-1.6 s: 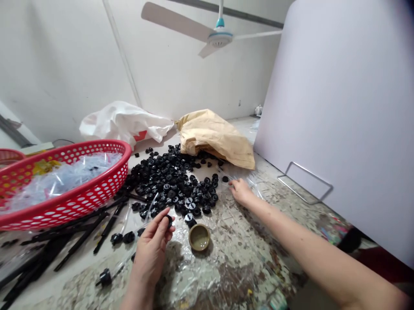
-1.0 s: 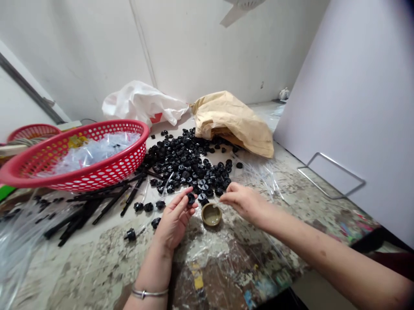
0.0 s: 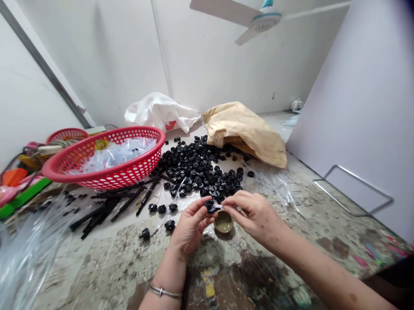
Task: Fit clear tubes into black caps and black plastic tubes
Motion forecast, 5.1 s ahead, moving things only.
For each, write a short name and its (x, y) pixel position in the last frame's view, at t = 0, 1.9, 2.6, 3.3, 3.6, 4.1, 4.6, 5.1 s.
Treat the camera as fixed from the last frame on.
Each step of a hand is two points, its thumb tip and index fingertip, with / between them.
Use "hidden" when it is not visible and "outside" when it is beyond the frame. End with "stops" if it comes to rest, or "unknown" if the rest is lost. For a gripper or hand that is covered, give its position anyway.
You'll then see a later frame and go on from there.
black plastic cap: (210, 206) (175, 216) stops
clear plastic tube: (219, 207) (195, 214) hidden hidden hidden hidden hidden hidden
black plastic cap: hidden hidden (181, 188) (185, 196) (190, 196) (190, 196) (192, 198) (197, 201)
clear plastic tube: hidden hidden hidden hidden hidden (278, 186) (265, 179) (235, 213)
left hand: (208, 208)/(209, 198) (158, 194)/(164, 190) (164, 195)/(166, 192) (185, 194)/(184, 189) (192, 196)/(189, 188) (191, 197)/(188, 189) (192, 198)/(191, 190) (197, 201)/(198, 193)
right hand: (227, 207)/(223, 208) (197, 212)/(197, 218) (183, 198)/(183, 196) (209, 194)/(205, 191) (281, 193)/(284, 193) (282, 191)/(281, 193) (270, 192)/(264, 183) (254, 213)/(238, 212)

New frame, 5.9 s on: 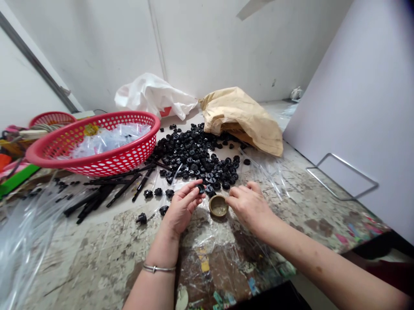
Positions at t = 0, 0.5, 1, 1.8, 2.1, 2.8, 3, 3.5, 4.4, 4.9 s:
black plastic cap: (201, 189) (204, 191) (206, 196) (206, 198) (202, 196) (176, 192) (176, 192) hidden hidden hidden
clear plastic tube: (223, 204) (217, 190) (214, 194) (213, 195) (209, 188) (179, 203) (179, 203) hidden hidden hidden
black plastic cap: hidden hidden hidden hidden hidden hidden (182, 174) (186, 181) (193, 183) (198, 186)
clear plastic tube: hidden hidden hidden hidden hidden hidden hidden hidden (249, 157) (223, 206)
left hand: (200, 190)/(201, 181) (203, 194)/(204, 181) (210, 203)/(207, 188) (210, 207)/(206, 190) (208, 205)/(203, 188) (141, 182)/(146, 179) (149, 181)/(155, 179) (186, 181)/(189, 180) (193, 184)/(192, 177) (198, 185)/(199, 178)
right hand: (229, 201)/(230, 207) (228, 191)/(220, 190) (218, 196)/(216, 198) (216, 198)/(216, 206) (211, 196)/(210, 206) (183, 186)/(177, 187) (185, 179)/(181, 179) (189, 187)/(185, 190) (254, 162)/(247, 164) (226, 204)/(229, 209)

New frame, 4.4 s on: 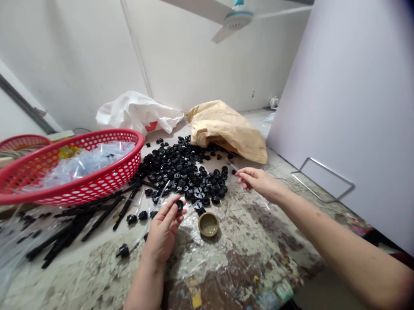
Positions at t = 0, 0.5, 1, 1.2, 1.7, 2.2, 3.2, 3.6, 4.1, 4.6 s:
black plastic cap: (179, 205) (184, 208) (189, 211) (189, 216) (193, 221) (191, 220) (157, 224) hidden hidden hidden
clear plastic tube: (235, 171) (213, 226) (198, 212) (197, 212) (193, 212) (191, 212) (171, 231) hidden hidden hidden
black plastic cap: hidden hidden hidden hidden hidden hidden (176, 181) (181, 213) (181, 208) (184, 211)
left hand: (179, 206)/(178, 198) (183, 208)/(185, 199) (187, 211)/(191, 202) (184, 209)/(195, 208) (189, 211)/(196, 223) (186, 211)/(195, 221) (140, 204)/(148, 200) (179, 206)/(181, 202) (179, 206)/(180, 198) (183, 209)/(186, 201)
right hand: (241, 175)/(234, 177) (216, 224)/(219, 229) (206, 212)/(202, 213) (201, 212)/(197, 212) (198, 216)/(199, 220) (194, 212)/(195, 219) (179, 193)/(179, 191) (182, 214)/(179, 199) (230, 171)/(232, 167) (234, 174)/(235, 175)

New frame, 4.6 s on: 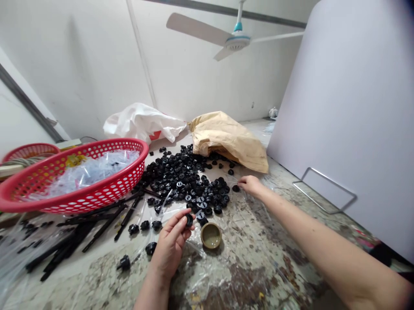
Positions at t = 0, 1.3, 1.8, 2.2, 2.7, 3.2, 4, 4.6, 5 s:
black plastic cap: (188, 220) (192, 222) (197, 227) (197, 229) (192, 226) hidden hidden hidden hidden
clear plastic tube: (238, 180) (203, 222) (203, 221) (201, 221) (194, 218) (161, 201) hidden hidden hidden
black plastic cap: hidden hidden hidden hidden hidden hidden (217, 181) (191, 219) (190, 221)
left hand: (187, 218)/(189, 210) (190, 222)/(193, 212) (193, 225)/(198, 216) (195, 228)/(197, 219) (188, 223)/(189, 215) (189, 218)/(187, 219) (186, 214)/(189, 210) (189, 217)/(190, 211) (190, 220)/(189, 214)
right hand: (237, 183)/(238, 185) (211, 221)/(206, 221) (205, 225)/(205, 228) (203, 227)/(207, 235) (195, 218)/(196, 226) (164, 203)/(160, 202) (215, 185)/(212, 184) (238, 193)/(240, 191) (240, 192)/(243, 189)

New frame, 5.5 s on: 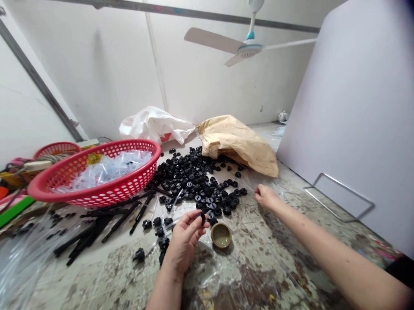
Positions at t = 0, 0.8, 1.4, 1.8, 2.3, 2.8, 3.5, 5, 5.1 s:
black plastic cap: (201, 218) (203, 218) (207, 219) (207, 222) (210, 224) (208, 223) (206, 223) (168, 221) (168, 221)
clear plastic tube: (252, 189) (230, 233) (224, 230) (215, 223) (216, 219) (214, 219) (212, 217) (181, 216) (181, 216)
left hand: (202, 218)/(200, 212) (205, 220)/(203, 212) (206, 220)/(206, 210) (204, 220)/(207, 213) (208, 225)/(209, 214) (206, 225)/(206, 213) (204, 224)/(206, 213) (206, 222)/(207, 225) (203, 220)/(205, 221)
right hand: (257, 194)/(255, 192) (239, 228)/(237, 231) (230, 226)/(230, 231) (223, 222)/(218, 223) (222, 223)/(221, 227) (217, 222)/(220, 230) (216, 222)/(215, 228) (188, 198)/(182, 196) (198, 194)/(195, 195)

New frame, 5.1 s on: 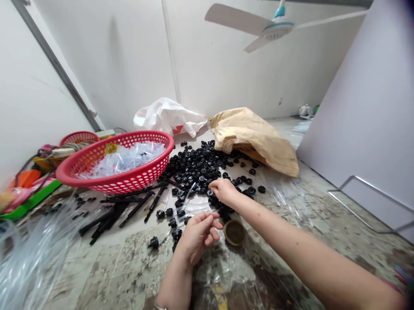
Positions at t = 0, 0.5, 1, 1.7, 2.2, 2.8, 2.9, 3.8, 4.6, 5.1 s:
black plastic cap: hidden (211, 183) (211, 210) (213, 211) (219, 214) (219, 216) (220, 218) (221, 224) (193, 207) hidden
clear plastic tube: hidden hidden hidden (259, 173) (241, 235) (230, 218) (229, 219) (225, 216) (206, 215) hidden
left hand: (219, 215)/(219, 217) (205, 203)/(210, 204) (212, 208)/(209, 205) (213, 208)/(213, 199) (217, 214)/(218, 204) (218, 215)/(220, 206) (217, 215)/(221, 208) (219, 216)/(226, 219) (180, 201)/(181, 198) (190, 202)/(191, 200)
right hand: (211, 188)/(207, 189) (207, 189)/(209, 183) (253, 175)/(253, 175) (262, 176)/(256, 174) (245, 231)/(247, 234) (240, 218)/(233, 217) (237, 219)/(231, 219) (229, 220)/(229, 225) (252, 176)/(252, 176) (254, 168)/(256, 168)

